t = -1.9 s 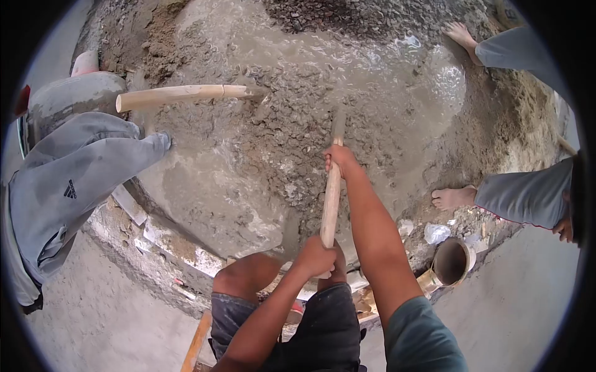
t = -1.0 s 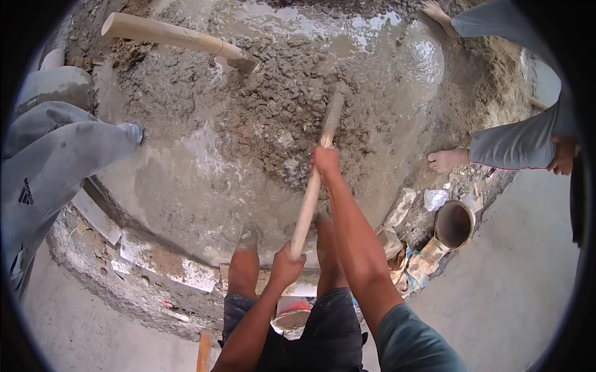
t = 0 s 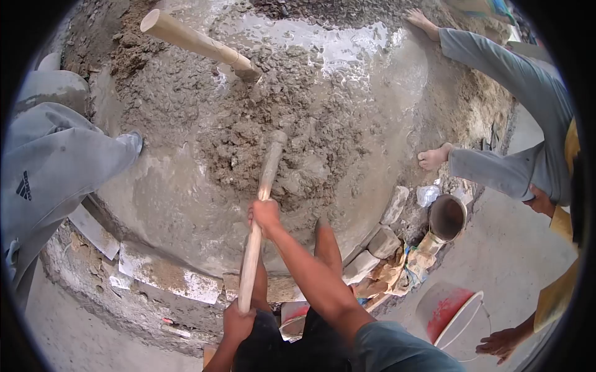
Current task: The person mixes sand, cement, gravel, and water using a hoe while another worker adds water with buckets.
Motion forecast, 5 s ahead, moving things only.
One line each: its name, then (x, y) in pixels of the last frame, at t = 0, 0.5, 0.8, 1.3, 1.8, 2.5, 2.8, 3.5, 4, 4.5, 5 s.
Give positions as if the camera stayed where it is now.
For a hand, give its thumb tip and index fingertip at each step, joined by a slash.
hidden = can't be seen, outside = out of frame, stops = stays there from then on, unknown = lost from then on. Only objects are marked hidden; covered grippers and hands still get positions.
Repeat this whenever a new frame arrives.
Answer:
wooden-handled hoe: (264, 197) (359, 180) (291, 205) (305, 239) (440, 79) (382, 143) (307, 197) (343, 173) (296, 191) (245, 295) (418, 256)
left hand: (250, 312)/(244, 303) (293, 254)/(289, 244) (251, 294)/(247, 287) (253, 309)/(245, 302) (423, 104)/(417, 99) (348, 191)/(342, 186) (264, 272)/(259, 262) (283, 254)/(278, 243) (265, 265)/(259, 253) (194, 360)/(187, 354) (165, 338)/(166, 337)
right hand: (253, 205)/(250, 209) (357, 160)/(359, 165) (285, 197)/(283, 200) (300, 238)/(305, 238) (430, 75)/(426, 77) (370, 136)/(369, 137) (297, 192)/(295, 193) (330, 171)/(332, 173) (290, 180)/(289, 181) (222, 297)/(227, 298) (404, 253)/(408, 256)

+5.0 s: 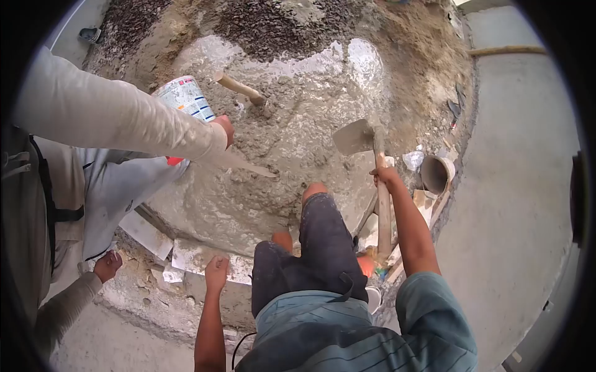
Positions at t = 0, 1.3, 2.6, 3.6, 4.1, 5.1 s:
wooden-handled hoe: (381, 172) (370, 203) (368, 214) (379, 209) (389, 227) (379, 220)
left hand: (227, 258)/(226, 261) (198, 228)/(197, 231) (197, 220)/(195, 223) (201, 228)/(198, 230) (216, 250)/(216, 256) (259, 193)/(254, 196)
right hand: (371, 172)/(374, 174) (370, 209)/(376, 208) (366, 221)/(371, 220) (382, 215)/(384, 214) (390, 234)/(392, 231) (375, 236)/(375, 235)

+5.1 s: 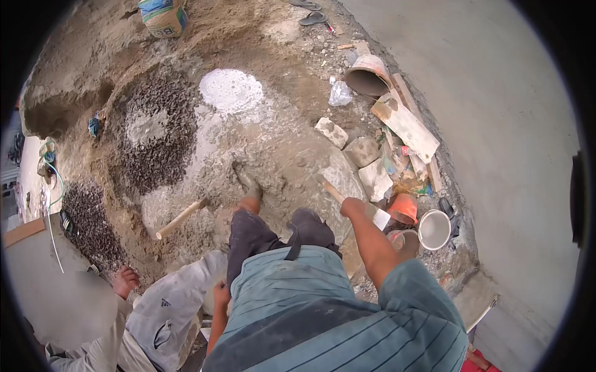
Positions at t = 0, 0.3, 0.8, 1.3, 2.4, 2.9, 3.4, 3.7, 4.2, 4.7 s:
wooden-handled hoe: (337, 195) (320, 188) (308, 167) (259, 87) (177, 63) (160, 78) (161, 65) (162, 58) (159, 40) (167, 38)
left hand: (229, 281)/(230, 284) (188, 219)/(189, 222) (169, 208)/(172, 211) (158, 190)/(161, 191) (222, 143)/(226, 142) (296, 94)/(296, 93) unknown
right hand: (347, 211)/(348, 207) (330, 212)/(335, 209) (318, 189)/(324, 189) (271, 109)/(277, 110) (191, 41)/(190, 36) (161, 58)/(156, 56) unknown

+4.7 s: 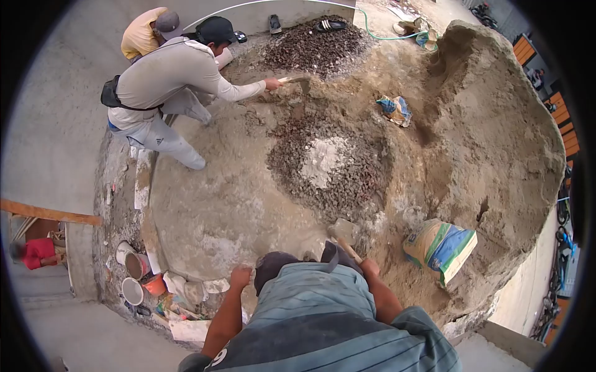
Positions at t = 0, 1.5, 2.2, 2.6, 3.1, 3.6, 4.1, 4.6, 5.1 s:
left hand: (250, 268)/(250, 269) (250, 281)/(251, 282) (252, 281)/(252, 282) (251, 283)/(252, 284) (249, 283)/(249, 285) (253, 284)/(253, 286) (249, 284)/(250, 285) (251, 287)/(252, 289) (251, 280)/(252, 281)

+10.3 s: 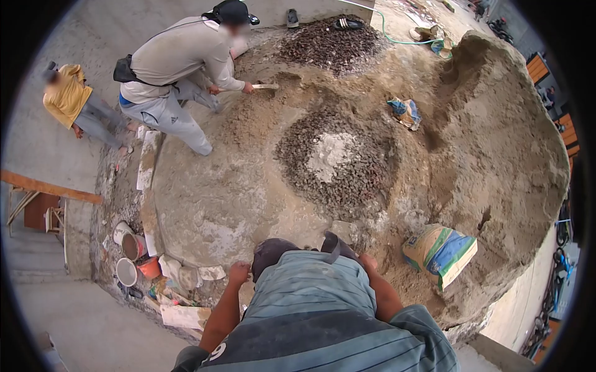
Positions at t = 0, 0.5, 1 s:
left hand: (249, 265)/(249, 267) (248, 263)/(248, 265) (235, 240)/(235, 241)

